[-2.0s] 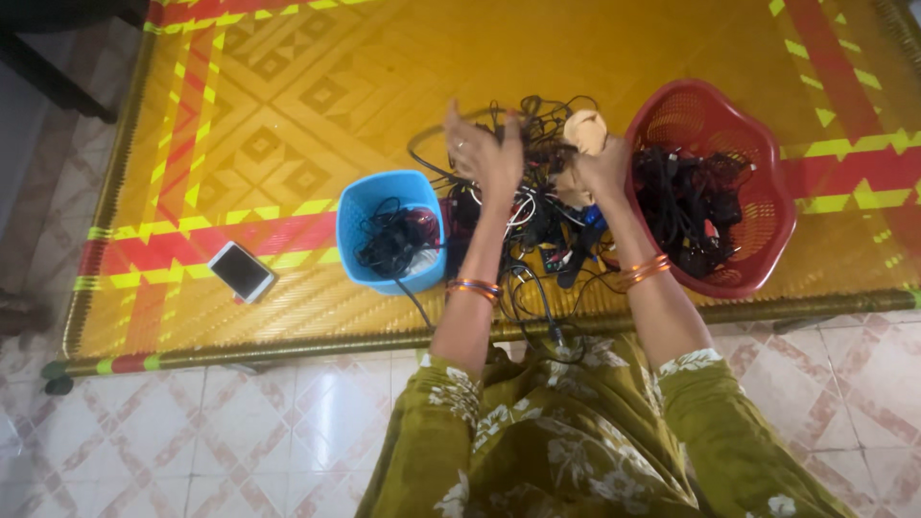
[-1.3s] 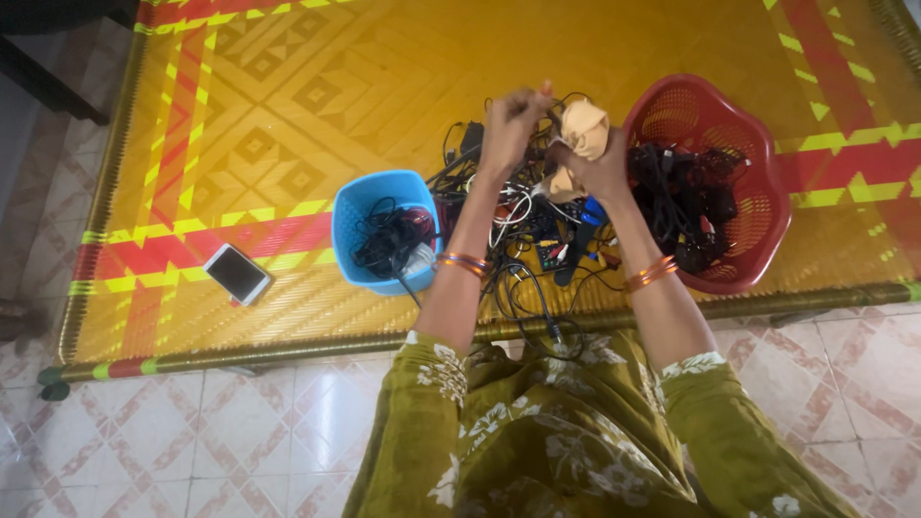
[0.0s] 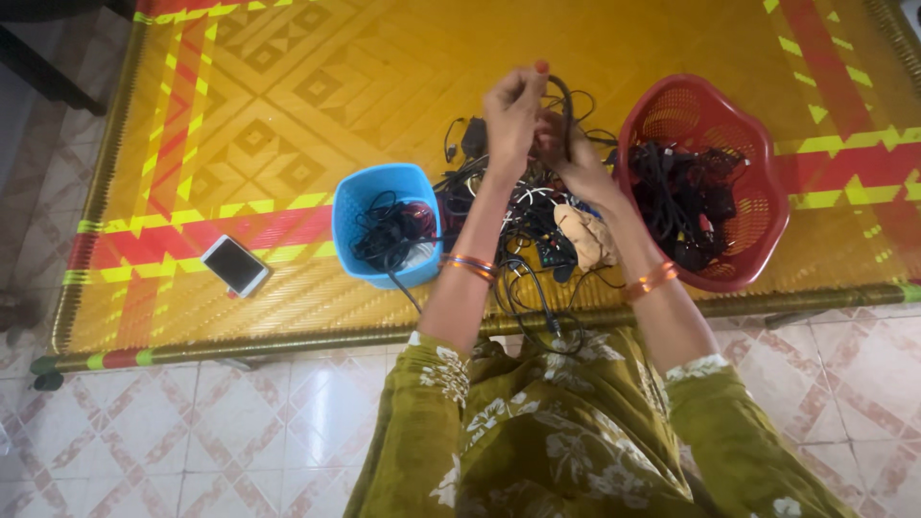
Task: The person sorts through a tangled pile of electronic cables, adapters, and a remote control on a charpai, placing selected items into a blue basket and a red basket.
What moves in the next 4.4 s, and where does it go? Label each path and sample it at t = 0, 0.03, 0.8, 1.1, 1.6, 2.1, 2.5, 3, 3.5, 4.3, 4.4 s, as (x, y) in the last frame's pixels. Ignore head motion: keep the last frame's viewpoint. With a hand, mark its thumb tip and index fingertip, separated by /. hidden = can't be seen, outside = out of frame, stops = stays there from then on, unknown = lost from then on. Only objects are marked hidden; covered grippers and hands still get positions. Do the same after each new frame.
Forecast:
thick black cable: (564, 107) (565, 107) (567, 117) (565, 120) (621, 106) (602, 109) (588, 121) (627, 98) (623, 96) (618, 102) (612, 106)
left hand: (538, 71)/(543, 91) (540, 70)/(546, 87) (528, 136)/(532, 134) (579, 128)/(561, 124) (514, 132)/(468, 115) (512, 119)/(520, 114) (574, 77)/(570, 104) (567, 136)/(543, 138) (525, 100)/(520, 117) (541, 137)/(547, 154) (542, 141)/(549, 160)
right hand: (545, 143)/(541, 124) (543, 140)/(539, 129) (563, 135)/(569, 127) (535, 183)/(542, 145) (594, 100)/(587, 113) (572, 121)/(573, 118) (555, 144)/(551, 137) (603, 86)/(622, 86) (593, 107)/(603, 97) (636, 64)/(618, 79) (642, 73)/(595, 83)

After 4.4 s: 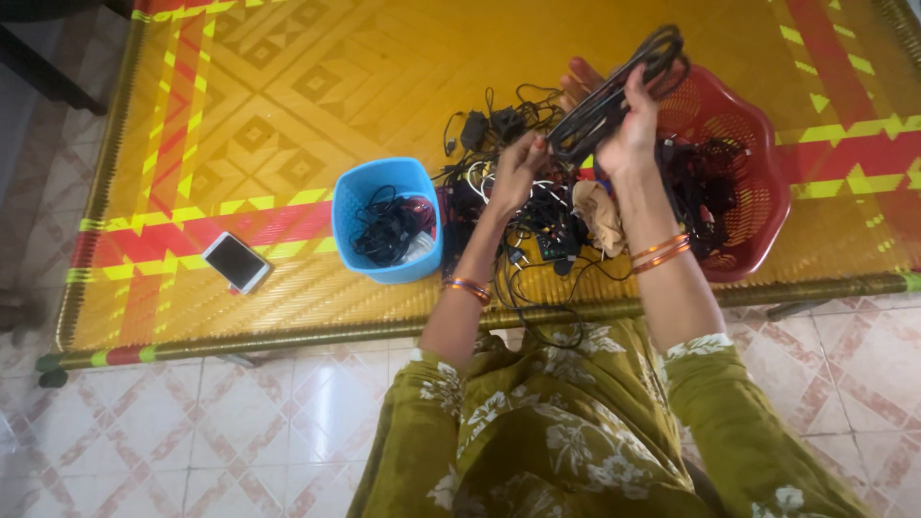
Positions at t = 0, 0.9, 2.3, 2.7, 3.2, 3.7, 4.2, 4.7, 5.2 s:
beige cloth rag: (597, 216) (597, 216) (597, 216) (597, 216) (597, 203) (572, 131) (565, 124) stops
thick black cable: (613, 98) (703, 94) (554, 116) (530, 130) (506, 133) (520, 144) (554, 167) (565, 176) (560, 173)
left hand: (542, 135)/(550, 153) (491, 108)/(486, 130) (574, 125)/(519, 93) (558, 126)/(554, 130) (524, 112)/(524, 132) (544, 132)/(545, 144) (574, 158)/(571, 171) (588, 178)/(585, 182) (583, 171)/(579, 181)
right hand: (644, 65)/(596, 75) (700, 59)/(703, 76) (549, 141)/(545, 121) (534, 170)/(537, 139) (594, 187)/(591, 160) (583, 139)/(587, 106) (616, 226)/(612, 210) (641, 224)/(634, 216) (628, 208)/(625, 195)

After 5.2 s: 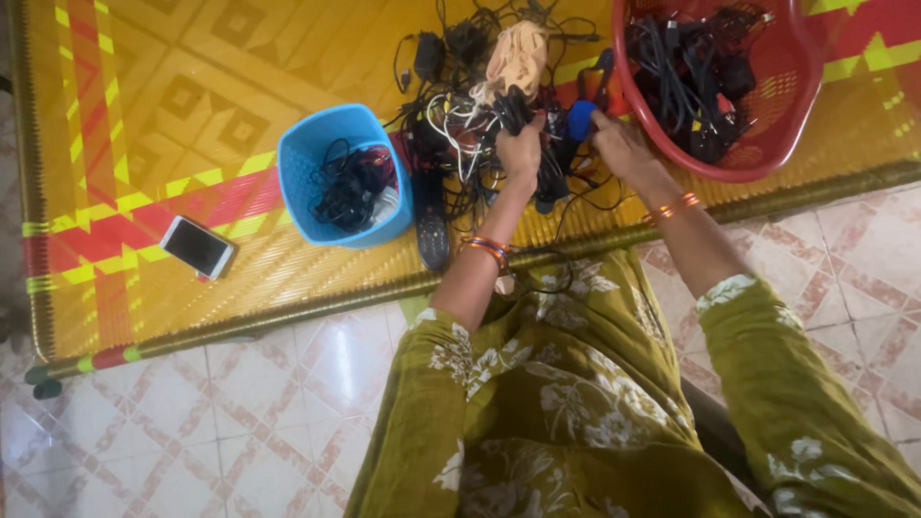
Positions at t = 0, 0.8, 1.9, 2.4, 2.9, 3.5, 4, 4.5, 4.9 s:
thick black cable: (517, 118) (519, 108) (499, 74) (500, 74) (476, 83) (467, 94) (460, 86) (473, 83) (476, 94)
left hand: (541, 113)/(539, 124) (545, 104)/(543, 115) (524, 78)/(472, 55) (523, 96)/(509, 77) (489, 53)/(489, 41) (470, 62)/(478, 59) (459, 46)/(486, 64) (495, 76)/(493, 72) (483, 62)/(485, 56)
right hand: (599, 141)/(594, 126) (634, 166)/(628, 157) (534, 79)/(527, 76) (504, 88)/(498, 72) (500, 79)/(486, 65) (489, 87)/(481, 78) (479, 104)/(479, 79) (493, 89)/(490, 74) (489, 99)/(494, 85)

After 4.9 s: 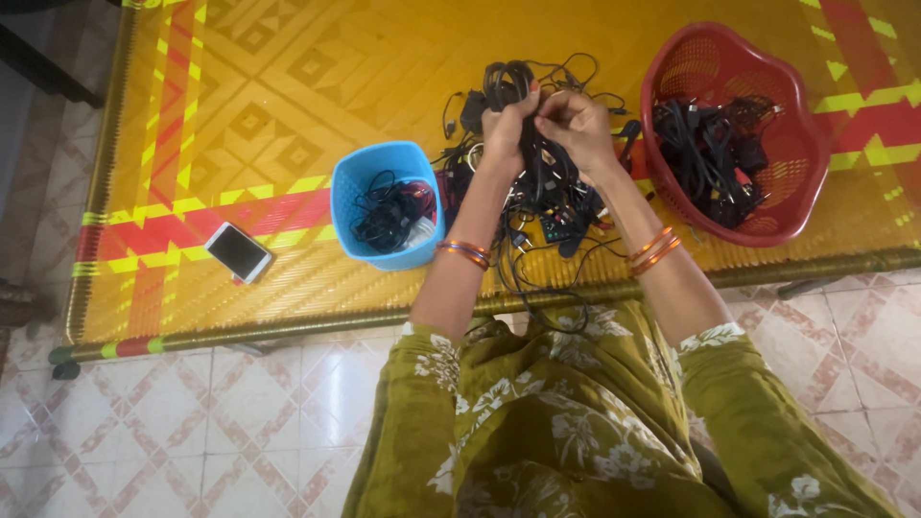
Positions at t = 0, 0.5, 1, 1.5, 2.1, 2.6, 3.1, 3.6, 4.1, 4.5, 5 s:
thick black cable: (524, 118) (522, 109) (532, 115) (533, 116) (552, 105) (542, 106) (540, 106) (533, 109) (531, 114) (523, 119) (528, 127)
left hand: (535, 92)/(536, 88) (540, 105)/(542, 96) (552, 131)/(550, 121) (550, 132)/(542, 120) (543, 105)/(555, 96) (532, 101)/(543, 94) (547, 101)/(548, 98) (552, 98)/(562, 99) (548, 108)/(556, 108) (539, 102)/(538, 101) (552, 116)/(539, 114)
right hand: (535, 122)/(542, 111) (545, 128)/(543, 130) (554, 120)/(553, 124) (556, 122)/(556, 121) (574, 103)/(557, 113) (537, 121)/(544, 92) (544, 133)/(541, 91) (542, 129)/(550, 83) (555, 128)/(558, 118) (571, 139)/(570, 137) (618, 216)/(619, 212)

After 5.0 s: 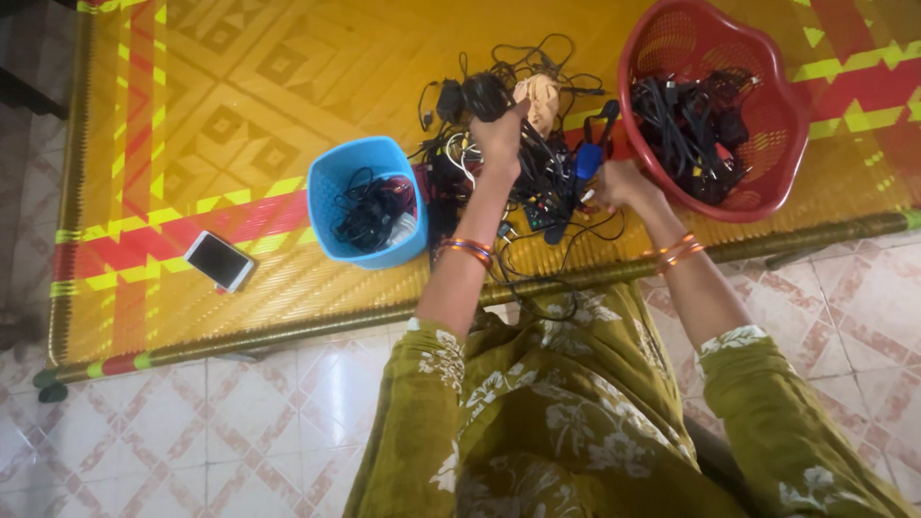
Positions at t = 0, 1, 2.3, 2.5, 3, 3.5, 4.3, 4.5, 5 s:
beige cloth rag: (537, 104) (537, 104) (537, 104) (537, 104) (537, 104) (528, 103) (553, 130) (560, 148) (566, 130)
thick black cable: (501, 118) (695, 78) (659, 88) (664, 96) (669, 118) stops
black cable with RCA plugs: hidden hidden hidden hidden hidden (513, 138) (516, 116) (511, 95) (520, 85)
left hand: (527, 103)/(514, 103) (700, 128)/(671, 108) (693, 106)/(677, 98) (689, 112)/(669, 112) (601, 70)/(599, 55) (521, 148)/(521, 135) (501, 151)/(495, 144) (489, 91)/(485, 85) (485, 77)/(483, 77)
right hand: (601, 200)/(601, 196) (676, 117)/(687, 109) (650, 132)/(678, 71) (652, 137)/(661, 84) (615, 67)/(621, 45) (515, 126)/(519, 128) (568, 85)/(556, 86) (548, 93)/(547, 91) (570, 55)/(571, 80)

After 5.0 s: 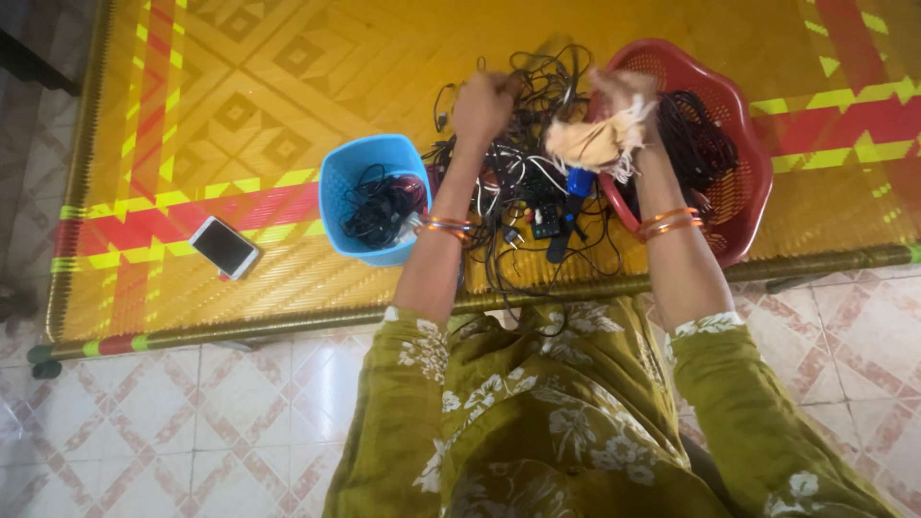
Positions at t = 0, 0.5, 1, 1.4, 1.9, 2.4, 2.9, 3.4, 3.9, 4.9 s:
beige cloth rag: (596, 140) (549, 88) (565, 121) (582, 103) (583, 91) (611, 94) (573, 86) (579, 86) (527, 130) (554, 86)
black cable with RCA plugs: (547, 95) (540, 115) (535, 79) (549, 82) (549, 86) (541, 81) (559, 127) (574, 65) (518, 38) (518, 81)
left hand: (513, 84)/(511, 84) (532, 112)/(538, 107) (496, 50)/(493, 50) (533, 93)/(539, 67) (559, 79)/(543, 82) (509, 68)/(502, 69) (547, 136)/(547, 126) (552, 69)/(540, 35) outside (549, 98)/(529, 75)
right hand: (599, 70)/(598, 94) (541, 136)/(543, 92) (558, 136)/(562, 126) (553, 102)/(574, 72) (562, 106)/(576, 68) (623, 81)/(628, 71) (577, 68)/(573, 61) (566, 39)/(585, 37) (525, 92)/(535, 96) (546, 76)/(556, 74)

